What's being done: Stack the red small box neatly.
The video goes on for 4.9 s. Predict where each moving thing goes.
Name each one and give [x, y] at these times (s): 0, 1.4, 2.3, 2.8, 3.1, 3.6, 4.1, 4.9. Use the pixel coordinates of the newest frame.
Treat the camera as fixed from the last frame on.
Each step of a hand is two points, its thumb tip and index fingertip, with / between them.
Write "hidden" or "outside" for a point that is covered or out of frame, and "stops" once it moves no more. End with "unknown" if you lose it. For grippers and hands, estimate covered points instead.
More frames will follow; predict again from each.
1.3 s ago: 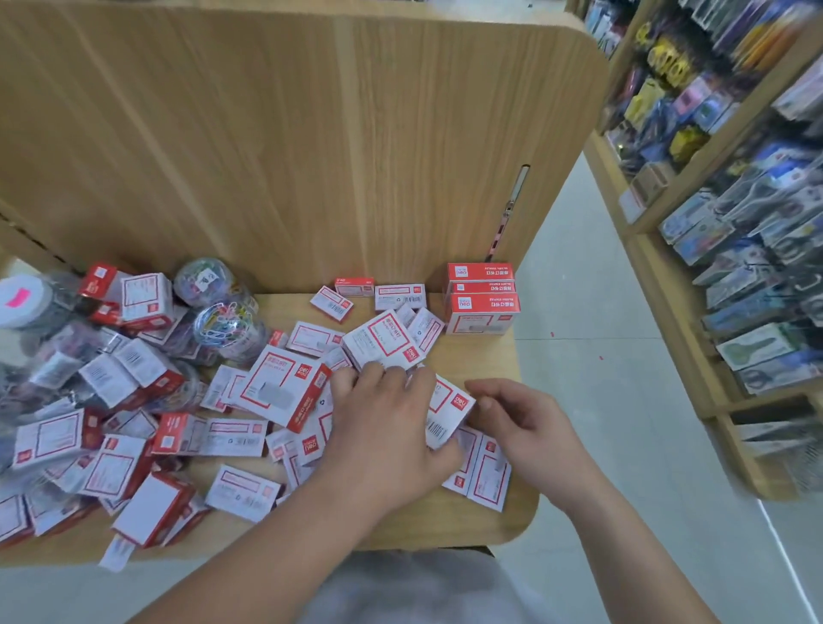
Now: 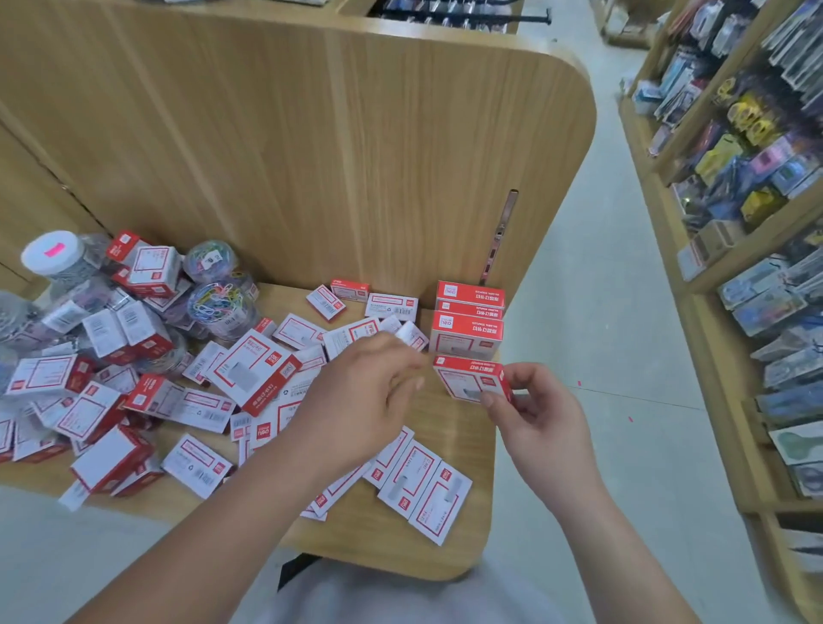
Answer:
thin red and white staple box: [472, 380] [463, 347] stops
thin red and white staple box: [351, 338] [351, 338] [351, 338] [360, 347] [358, 336] [335, 374] [440, 389] [478, 392]
thick red and white staple box: [276, 419] [276, 419] [276, 419] [276, 419] [276, 419] [280, 418] [320, 380] [406, 376]
left hand: [413, 377]/[426, 367] [377, 479]/[377, 473] [268, 453]/[267, 422] [362, 363]/[336, 326] [355, 348]/[357, 307] [307, 418]/[311, 342] [330, 434]/[335, 356] [396, 369]/[403, 326]
right hand: [485, 390]/[494, 385] [451, 462]/[457, 446] [333, 436]/[381, 375] [377, 407]/[382, 384] [392, 409]/[387, 388] [340, 371]/[354, 358] [443, 405]/[443, 390] [484, 410]/[488, 401]

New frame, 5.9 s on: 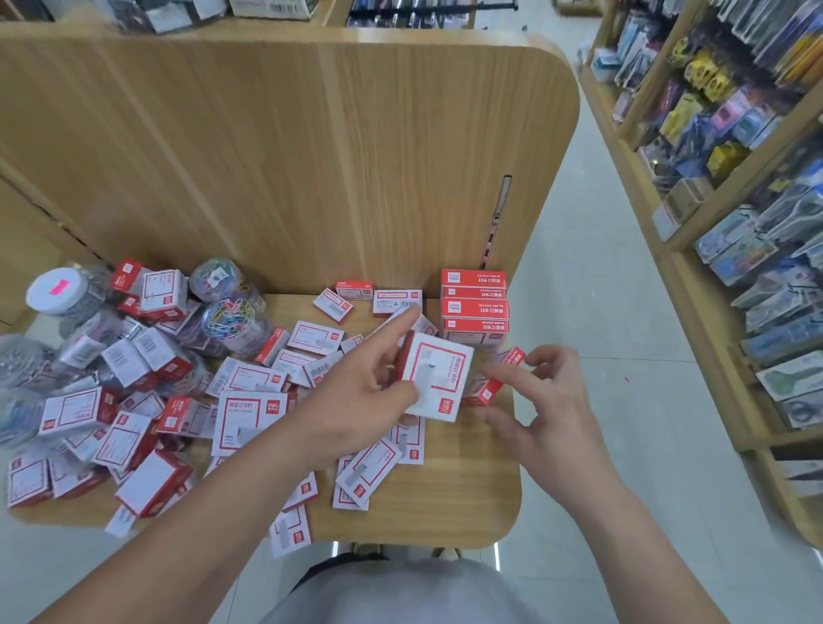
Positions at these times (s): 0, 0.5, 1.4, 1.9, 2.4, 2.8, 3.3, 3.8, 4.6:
thin red and white staple box: [496, 377] [480, 362] [556, 345] [488, 371] [474, 361] stops
thick red and white staple box: [435, 376] [403, 361] [462, 359] [470, 342] stops
left hand: [413, 383]/[430, 318] [388, 357]/[385, 320] [433, 375]/[437, 347] [434, 364]/[424, 357] [445, 370]/[430, 371] [443, 368]/[435, 367] [443, 369]/[429, 376] [397, 389]/[397, 369] [394, 352]/[390, 316]
right hand: [481, 411]/[483, 371] [482, 368]/[487, 340] [554, 339]/[557, 325] [486, 380]/[492, 360] [488, 374]/[483, 352] [489, 371]/[487, 332] [494, 374]/[492, 355] [496, 354]/[494, 341] [439, 343]/[435, 340]

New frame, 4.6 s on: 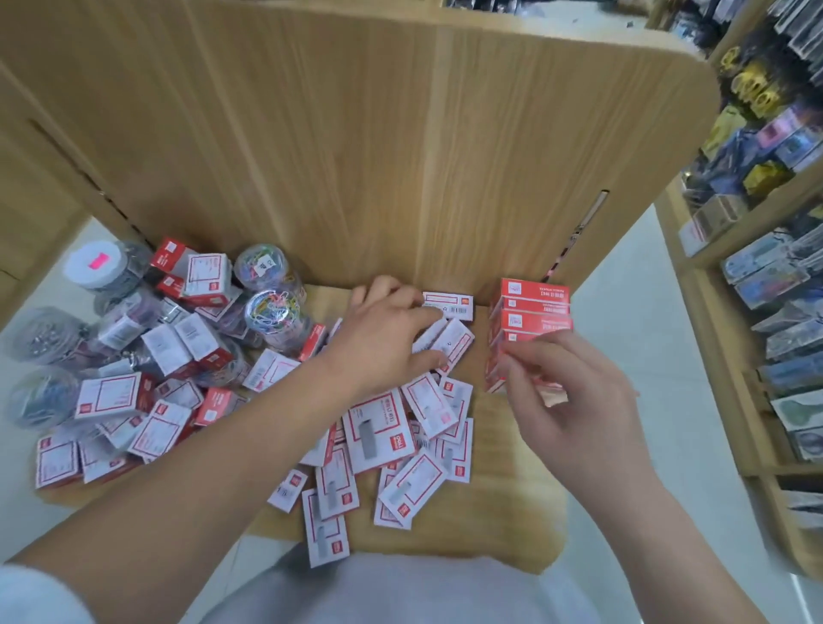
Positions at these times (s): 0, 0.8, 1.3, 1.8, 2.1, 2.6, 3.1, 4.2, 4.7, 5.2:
thick red and white staple box: hidden [297, 422] [310, 415] [355, 411] [470, 431] [527, 437] [529, 416] stops
red and white staple box: [378, 431] [358, 427] [470, 417] [530, 437] [548, 433] [531, 391] stops
left hand: [444, 359]/[439, 319] [306, 474]/[305, 442] [330, 431]/[285, 381] [346, 404]/[340, 370] [448, 432]/[458, 392] [500, 460]/[522, 421] [511, 424]/[507, 386] [511, 421]/[512, 366] [397, 535]/[370, 493] [334, 515]/[333, 474]
right hand: [511, 362]/[505, 357] [363, 453]/[353, 375] [465, 422]/[478, 380] [521, 437]/[527, 413] [540, 439]/[578, 413] [560, 421]/[549, 396] [548, 432]/[543, 393] [548, 434]/[546, 384] [438, 514]/[438, 469] [378, 499]/[415, 447]

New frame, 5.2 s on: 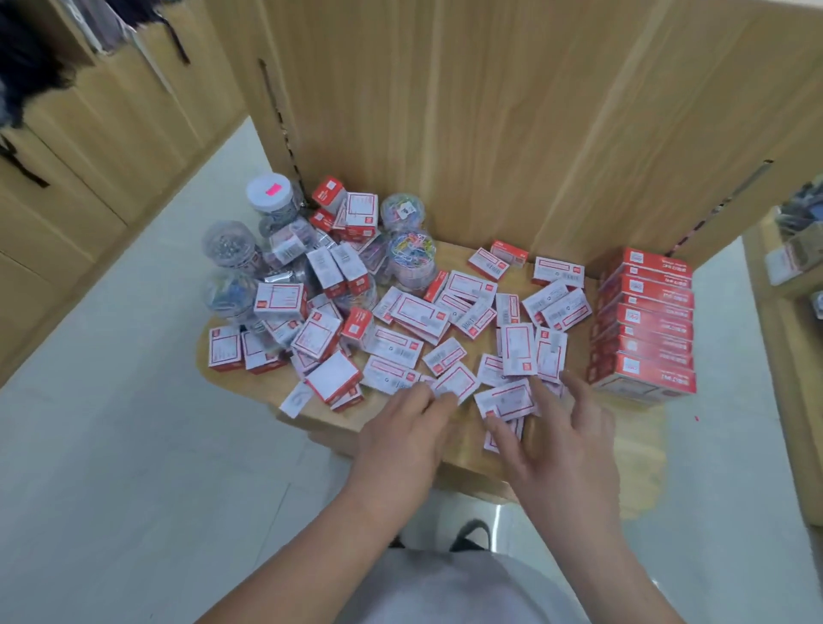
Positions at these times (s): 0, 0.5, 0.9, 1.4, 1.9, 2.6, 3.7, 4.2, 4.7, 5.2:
tiny red and white box: [509, 252] [509, 252] [509, 252] [509, 252] [509, 252] [560, 259] [579, 246] hidden hidden hidden
slim white and red box: [559, 272] [559, 272] [559, 272] [559, 272] [539, 278] hidden hidden [571, 272] [572, 266] [554, 259]
left hand: [447, 436]/[452, 398] [340, 439]/[340, 430] [417, 441]/[423, 426] [554, 281]/[548, 268] [553, 278]/[522, 288] [556, 255]/[583, 230] [568, 247]/[571, 222] [551, 280]/[563, 269] [554, 271]/[556, 263] [667, 343]/[607, 356]
right hand: [494, 425]/[531, 385] [453, 440]/[455, 415] [477, 411]/[480, 408] [622, 282]/[616, 286] [636, 259]/[630, 276] [599, 238]/[589, 230] [614, 232]/[607, 221] [651, 248]/[650, 243] [703, 303]/[707, 303] [687, 331]/[689, 371]

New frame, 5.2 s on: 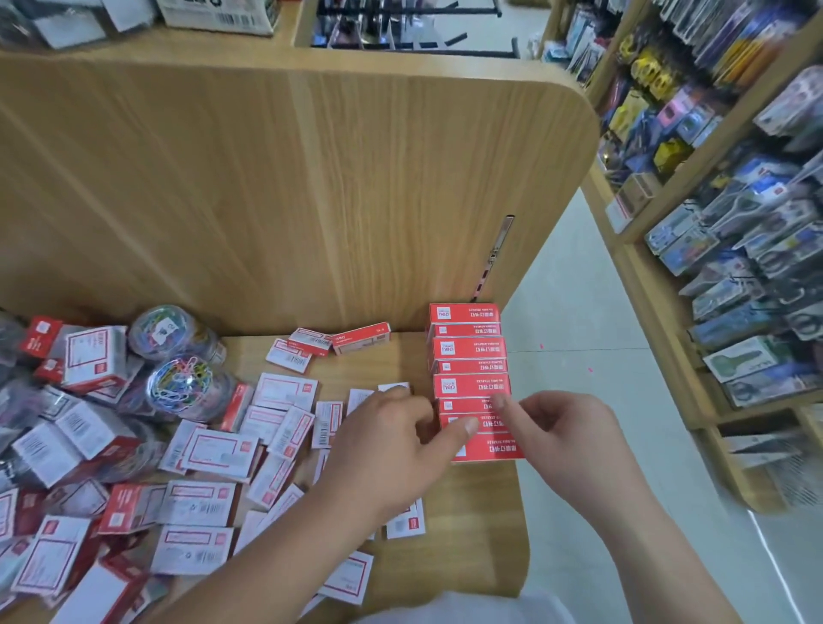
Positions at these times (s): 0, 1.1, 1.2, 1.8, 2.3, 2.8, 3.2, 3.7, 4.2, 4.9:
thin red and white staple box: [469, 405] [447, 404] [437, 405] [402, 400] [383, 364] [383, 322] [366, 322] [328, 315] [399, 328] [335, 309]
thick red and white staple box: [489, 446] [489, 446] [476, 452] [470, 441] [469, 414] stops
red and white staple box: [478, 423] [447, 423] [438, 424] [407, 422] [389, 382] [392, 335] [375, 336] [337, 334] [403, 349] [343, 327]
thin red and white staple box: [465, 331] [465, 331] [465, 331] [465, 331] [465, 331] [458, 330] [442, 334] [413, 334] [441, 300] [367, 373]
left hand: [475, 423]/[428, 447] [429, 440]/[436, 391] [419, 437]/[425, 400] [387, 441]/[390, 401] [371, 404]/[371, 367] [375, 357]/[371, 325] [357, 360]/[353, 326] [315, 356]/[305, 318] [379, 366]/[382, 331] [325, 348]/[318, 314]
right hand: [497, 395]/[511, 433] [470, 422]/[480, 411] [467, 469]/[497, 409] [436, 465]/[474, 417] [418, 442]/[485, 383] [487, 317]/[499, 344] [483, 323]/[477, 339] [409, 341]/[416, 332] [471, 299]/[476, 283] [383, 367]/[373, 345]

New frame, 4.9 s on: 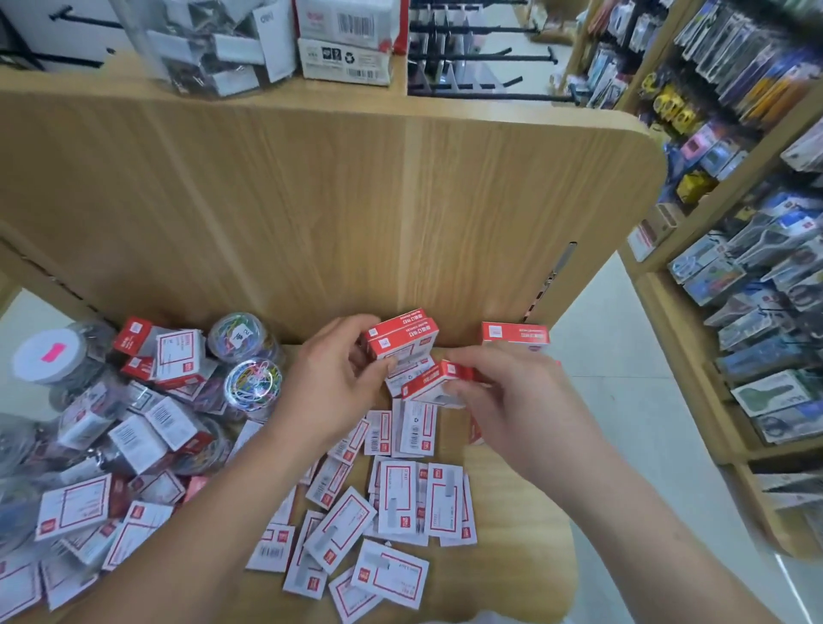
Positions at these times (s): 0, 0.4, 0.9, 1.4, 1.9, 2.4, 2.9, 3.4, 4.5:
thin red and white staple box: [526, 384] [526, 384] [526, 384] [526, 384] [526, 384] [526, 384] [526, 384] [529, 385] [503, 382]
thin red and white staple box: [396, 323] [383, 350] [453, 314] [488, 295] [416, 329] [439, 326] stops
red and white staple box: [404, 340] [387, 366] [449, 331] [480, 313] [415, 344] [439, 341] stops
thin red and white staple box: [437, 383] [405, 381] [447, 356] [474, 337] [422, 362] [454, 365] [454, 365] hidden hidden
slim white and red box: [416, 356] [416, 356] [416, 356] [405, 365] [359, 364] [351, 363] [343, 363] stops
left hand: [388, 359]/[385, 327] [376, 389]/[382, 357] [372, 361]/[385, 339] [402, 367]/[400, 356] [326, 379]/[345, 353] [424, 366]/[404, 339] [466, 408]/[460, 387] [495, 393]/[481, 401] [467, 382]/[484, 357]
right hand: [452, 378]/[441, 357] [411, 392]/[407, 352] [430, 374]/[451, 315] [458, 355]/[483, 292] [434, 374]/[438, 336] [556, 367]/[578, 340] [567, 380]/[550, 368] [565, 391]/[546, 390] [513, 434]/[536, 380]

